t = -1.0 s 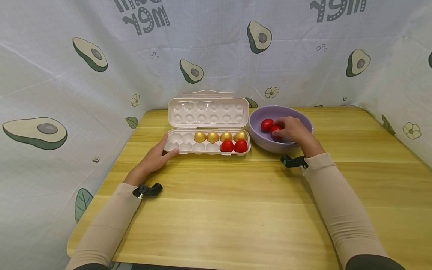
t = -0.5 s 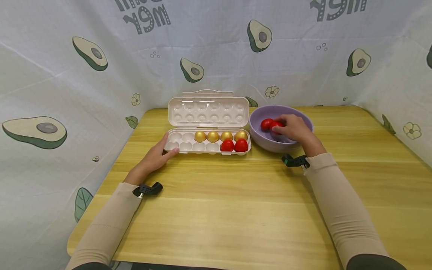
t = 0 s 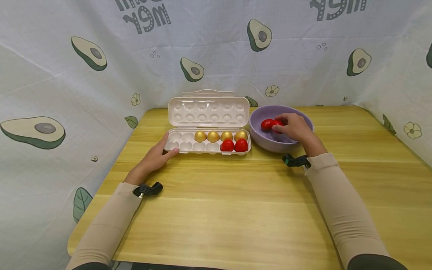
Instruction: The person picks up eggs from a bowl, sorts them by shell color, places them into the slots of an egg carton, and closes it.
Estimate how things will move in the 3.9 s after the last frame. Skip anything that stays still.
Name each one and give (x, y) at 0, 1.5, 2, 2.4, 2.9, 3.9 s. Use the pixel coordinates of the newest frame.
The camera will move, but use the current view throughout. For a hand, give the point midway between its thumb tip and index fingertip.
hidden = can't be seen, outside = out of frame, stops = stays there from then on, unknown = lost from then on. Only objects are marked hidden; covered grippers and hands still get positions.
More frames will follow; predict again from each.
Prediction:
red egg: (277, 126) (268, 115) (261, 115) (254, 115) (242, 121) (223, 128)
right hand: (283, 123) (275, 113) (268, 113) (260, 115) (249, 120) (229, 127)

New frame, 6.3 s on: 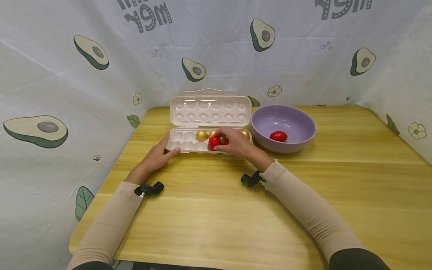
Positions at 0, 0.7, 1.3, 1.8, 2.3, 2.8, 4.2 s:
right hand: (222, 143) (222, 143) (226, 138) (238, 125) (254, 118) (266, 113) (280, 121)

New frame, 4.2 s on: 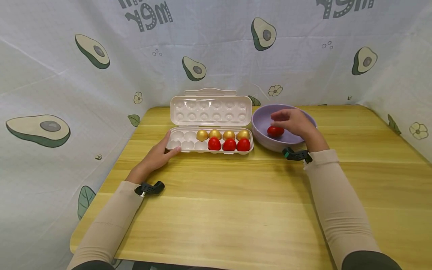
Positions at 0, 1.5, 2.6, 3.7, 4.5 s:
red egg: (275, 131) (273, 132) (273, 131) (268, 119) (255, 116)
right hand: (280, 120) (279, 132) (279, 130) (273, 118) (260, 116)

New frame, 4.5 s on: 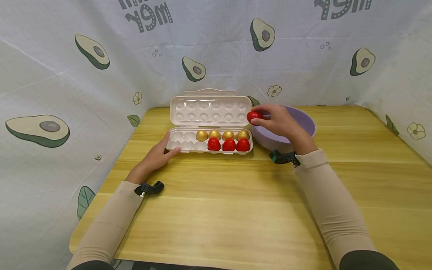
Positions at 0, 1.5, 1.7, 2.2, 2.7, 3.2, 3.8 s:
red egg: (254, 117) (215, 129) (211, 131) (204, 133) (202, 137) (201, 141) hidden
right hand: (259, 116) (220, 128) (217, 129) (209, 132) (207, 137) (207, 141) unknown

